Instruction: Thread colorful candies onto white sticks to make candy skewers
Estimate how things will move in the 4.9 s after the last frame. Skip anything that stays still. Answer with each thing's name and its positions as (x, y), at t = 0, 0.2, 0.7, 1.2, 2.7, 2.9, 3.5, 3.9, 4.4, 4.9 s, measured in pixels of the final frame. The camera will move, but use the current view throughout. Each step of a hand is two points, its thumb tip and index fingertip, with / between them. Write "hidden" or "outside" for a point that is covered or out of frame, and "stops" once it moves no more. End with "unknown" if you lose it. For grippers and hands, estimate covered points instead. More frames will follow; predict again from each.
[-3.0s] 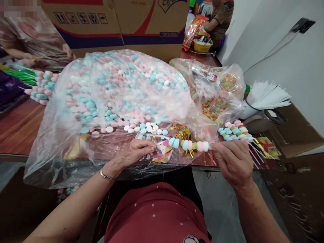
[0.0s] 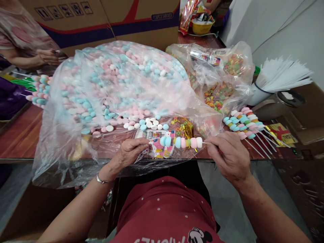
pastel candy skewer: (183, 142) (180, 144) (181, 141) (179, 148) (179, 150) (178, 151) (175, 149) (179, 148) (172, 130) (179, 126)
printed clear candy wrapper: (151, 146) (151, 147) (151, 147) (152, 150) (148, 156) (145, 160) (143, 165) (153, 172) (165, 166) (164, 159)
left hand: (148, 146)/(150, 146) (149, 146)/(150, 145) (149, 146)/(151, 148) (150, 147)/(152, 148) (154, 153)/(154, 156) (154, 155)/(151, 157) (156, 152)/(159, 151) (165, 154)/(163, 151) (172, 147)/(167, 140) (170, 152)/(167, 157)
right hand: (208, 142)/(204, 145) (204, 143)/(201, 145) (204, 141)/(202, 143) (201, 146)/(197, 147) (198, 146)/(195, 149) (198, 145)/(198, 150) (196, 144)/(195, 149) (200, 143)/(199, 148) (178, 155)/(177, 153) (178, 147)/(176, 147)

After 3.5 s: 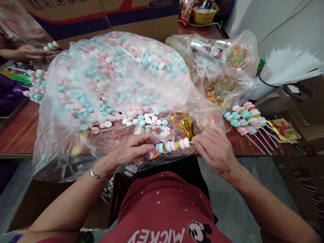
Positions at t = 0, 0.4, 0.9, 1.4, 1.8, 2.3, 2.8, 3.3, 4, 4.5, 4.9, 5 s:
pastel candy skewer: (174, 145) (178, 144) (170, 126) (178, 122) (180, 135) (184, 137) (184, 139) (182, 141) (180, 145) (179, 151) (175, 142) (176, 139)
printed clear candy wrapper: (141, 160) (151, 168) (164, 162) (163, 154) (152, 157) (151, 155) (148, 154) (148, 153) (148, 154) (149, 159) (160, 138) (159, 136)
left hand: (155, 148)/(157, 147) (163, 150)/(162, 146) (170, 142)/(166, 136) (168, 147)/(166, 153) (161, 150)/(156, 155) (159, 151)/(153, 155) (160, 151)/(152, 154) (160, 148)/(151, 152) (160, 153)/(153, 155) (165, 156)/(166, 157) (170, 143)/(176, 136) (172, 142)/(181, 134)
right hand: (195, 140)/(194, 145) (199, 138)/(198, 144) (176, 150)/(176, 149) (177, 142)/(175, 142) (202, 139)/(197, 140) (210, 139)/(203, 138) (210, 140)/(203, 138) (209, 142)/(201, 142) (202, 141)/(199, 145) (197, 145)/(195, 149) (193, 147)/(189, 151) (193, 146)/(189, 151)

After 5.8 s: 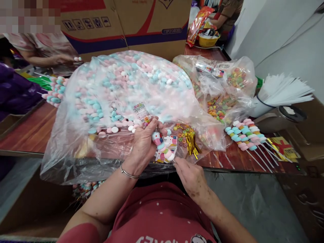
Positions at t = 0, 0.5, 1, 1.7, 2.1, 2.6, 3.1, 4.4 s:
pastel candy skewer: (162, 146) (167, 140) (164, 143) (162, 144) (164, 139) (159, 141) (165, 138) (150, 135)
printed clear candy wrapper: (148, 124) (157, 125) (151, 127) (150, 129) (159, 130) (154, 133) (164, 136) (150, 135)
left hand: (160, 118)/(158, 120) (166, 127)/(169, 129) (158, 117)/(158, 122) (154, 121)/(159, 126) (168, 135)/(169, 134) (158, 116)/(155, 122) (162, 125)/(167, 128) (170, 140)/(175, 132)
right hand: (177, 164)/(171, 163) (177, 155)/(175, 162) (179, 159)/(175, 164) (175, 161)/(172, 164) (173, 153)/(171, 160) (173, 162)/(171, 164) (177, 155)/(175, 163) (169, 153)/(167, 139)

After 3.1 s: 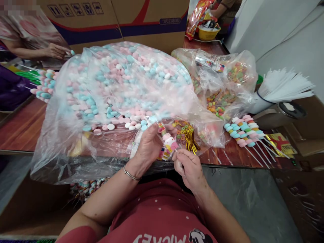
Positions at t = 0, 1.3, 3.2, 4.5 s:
pastel candy skewer: (163, 135) (148, 132) (152, 149) (153, 156)
printed clear candy wrapper: (162, 133) (148, 132) (152, 149) (152, 156)
left hand: (160, 122)/(165, 124) (168, 137)/(173, 129) (162, 136)/(159, 139) (168, 149)/(166, 147)
right hand: (176, 152)/(174, 160) (167, 150)/(166, 136) (184, 123)/(181, 124) (167, 152)/(165, 151)

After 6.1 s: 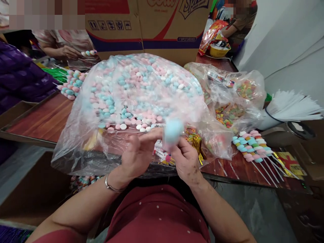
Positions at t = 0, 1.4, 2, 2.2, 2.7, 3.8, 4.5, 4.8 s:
pastel candy skewer: hidden hidden hidden hidden (242, 147) (242, 150) (201, 155) (199, 156)
printed clear candy wrapper: hidden (163, 130) (170, 132) (170, 136) (164, 166) (165, 158) (161, 155) (162, 154)
left hand: (139, 135)/(167, 146) (91, 141)/(88, 137) (167, 135)/(170, 132) (167, 133)/(167, 135) (171, 157)/(167, 164) (174, 159)/(175, 164) (168, 154)/(167, 159) (167, 154)/(165, 159)
right hand: (170, 145)/(168, 148) (177, 127)/(174, 129) (173, 131)/(171, 135) (177, 135)/(172, 131) (181, 158)/(182, 167) (259, 170)/(255, 170) (228, 165)/(222, 158) (226, 164)/(220, 159)

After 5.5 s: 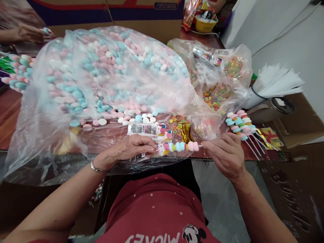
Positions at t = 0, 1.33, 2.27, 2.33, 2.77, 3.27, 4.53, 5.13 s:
pastel candy skewer: (181, 146) (179, 151) (175, 150) (174, 149) (166, 151) (169, 134) (165, 135) (155, 130)
printed clear candy wrapper: (149, 151) (150, 154) (147, 155) (146, 156) (152, 153) (149, 120) (161, 129) (151, 126)
left hand: (156, 149)/(152, 156) (152, 152)/(149, 157) (155, 156)/(154, 159) (155, 157)/(154, 159) (162, 157)/(169, 151) (159, 143)/(157, 140) (174, 130)/(171, 128) (156, 108)/(151, 114)
right hand: (208, 146)/(201, 144) (202, 147)/(197, 146) (196, 147)/(192, 148) (195, 147)/(192, 148) (188, 152)/(185, 155) (188, 150)/(184, 155) (173, 154)/(168, 156) (173, 155)/(168, 155)

